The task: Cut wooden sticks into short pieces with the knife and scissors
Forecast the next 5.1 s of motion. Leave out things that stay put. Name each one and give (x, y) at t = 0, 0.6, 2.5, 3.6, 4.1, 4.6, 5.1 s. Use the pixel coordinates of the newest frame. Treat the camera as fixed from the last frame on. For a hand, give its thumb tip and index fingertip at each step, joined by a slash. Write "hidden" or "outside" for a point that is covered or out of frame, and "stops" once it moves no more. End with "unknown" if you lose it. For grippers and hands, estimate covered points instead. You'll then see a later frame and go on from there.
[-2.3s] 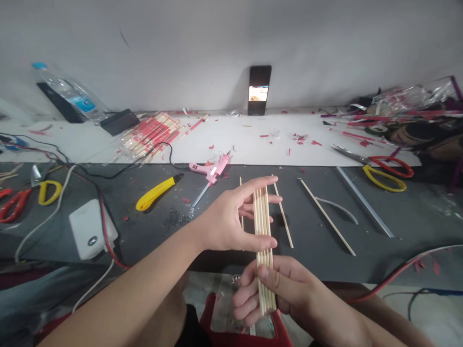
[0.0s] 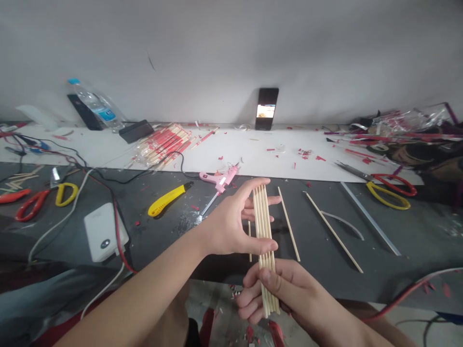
bundle of wooden sticks: (265, 251) (267, 253) hidden (262, 239) (263, 236) (263, 240) (270, 236)
left hand: (280, 253)/(271, 183) (281, 257)/(272, 184) (218, 240)/(244, 234) (226, 216)/(223, 241) (230, 216)/(226, 244) (231, 223)/(224, 241) (235, 219)/(229, 237)
right hand: (259, 268)/(245, 289) (262, 271)/(246, 291) (213, 242)/(214, 249) (288, 238)/(293, 252) (299, 227)/(296, 236) (300, 227)/(299, 251) (309, 226)/(304, 237)

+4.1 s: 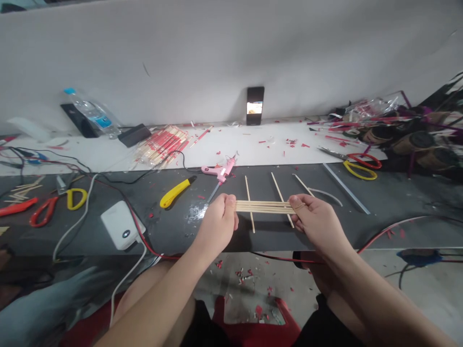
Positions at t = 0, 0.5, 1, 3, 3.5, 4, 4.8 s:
bundle of wooden sticks: (262, 206) (262, 209) (267, 205) (215, 199) (255, 208) stops
single wooden stick: (250, 203) (250, 203) (250, 203) (252, 207) (288, 182) (292, 184) (292, 184)
single wooden stick: (282, 200) (282, 200) (282, 200) (254, 205) (292, 182) stops
left hand: (234, 194)/(233, 216) (236, 197)/(231, 214) (239, 194)/(235, 210) (185, 193)/(178, 204) (236, 197)/(229, 207) (249, 195)/(244, 206) (254, 223)/(245, 199)
right hand: (289, 194)/(287, 205) (289, 195)/(291, 216) (296, 193)/(294, 204) (244, 203)/(249, 197) (280, 174)/(281, 172) (273, 205)/(265, 205) (268, 204)/(257, 194)

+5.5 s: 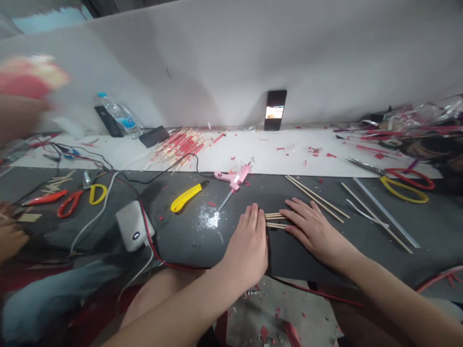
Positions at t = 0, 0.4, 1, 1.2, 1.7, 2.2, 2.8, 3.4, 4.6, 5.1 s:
bundle of wooden sticks: (275, 221) (282, 218) (290, 210) (287, 208) (284, 204) (292, 205) (290, 203) (289, 205) (267, 213) (274, 218)
yellow utility knife: (188, 197) (188, 197) (188, 197) (188, 197) (188, 197) (188, 197) (188, 197) (188, 197) hidden (247, 218)
left hand: (262, 237)/(263, 212) (272, 243)/(267, 215) (259, 225)/(263, 206) (252, 219)/(263, 205) (273, 230)/(261, 204) (271, 231)/(267, 205) (274, 233)/(272, 207) (275, 234)/(273, 210) (279, 240)/(270, 208) unknown
right hand: (289, 226)/(280, 212) (289, 223)/(281, 211) (306, 228)/(295, 210) (301, 216)/(290, 204) (295, 219)/(287, 205) (304, 228)/(309, 205) (299, 229)/(291, 207) unknown

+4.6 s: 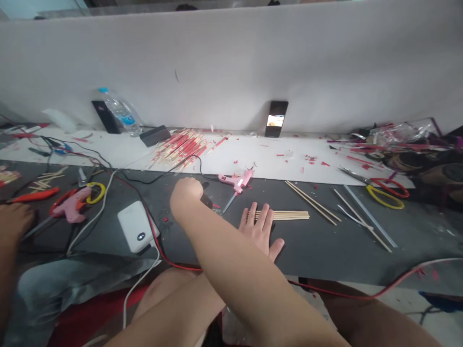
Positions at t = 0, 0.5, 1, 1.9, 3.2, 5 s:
bundle of wooden sticks: (279, 216) (285, 220) (300, 217) (298, 215) (304, 218) (331, 193)
yellow utility knife: hidden (259, 219) (398, 284) (374, 239) (340, 217) (340, 217)

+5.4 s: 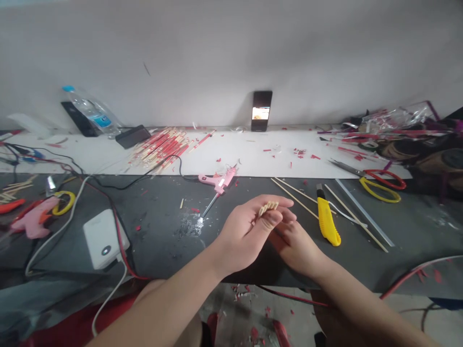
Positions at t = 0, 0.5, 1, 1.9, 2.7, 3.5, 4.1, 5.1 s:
bundle of wooden sticks: (268, 212) (256, 218) (262, 210) (276, 220) hidden (263, 236) (268, 232) (268, 240)
left hand: (281, 213)/(292, 205) (264, 192)/(272, 205) (275, 194)/(284, 200) (291, 214)/(320, 221) (288, 211)/(316, 209) (274, 193)/(278, 190) (283, 218)/(283, 224) (282, 227)/(289, 232)
right hand: (264, 228)/(250, 221) (257, 243)/(247, 251) (251, 234)/(244, 239) (264, 228)/(255, 231) (262, 227)/(257, 234) (255, 243)/(247, 250) (262, 238)/(247, 247) (261, 247)/(252, 257)

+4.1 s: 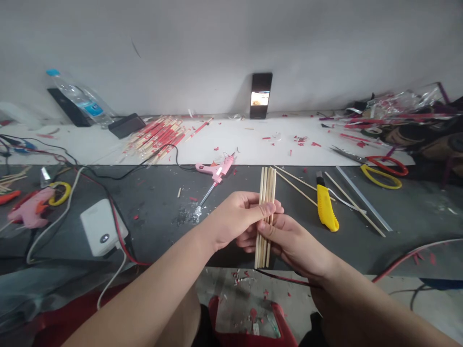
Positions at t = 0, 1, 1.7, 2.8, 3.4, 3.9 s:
bundle of wooden sticks: (265, 218) (265, 225) (264, 220) (261, 208) (261, 212) (260, 211)
left hand: (280, 204)/(281, 210) (280, 212)/(287, 218) (277, 206)/(275, 223) (247, 211)/(252, 196) (235, 219)/(249, 216) (251, 240)/(248, 206)
right hand: (259, 223)/(244, 232) (258, 232)/(249, 242) (255, 232)/(254, 244) (280, 205)/(281, 217) (282, 215)/(276, 210) (278, 226)/(273, 204)

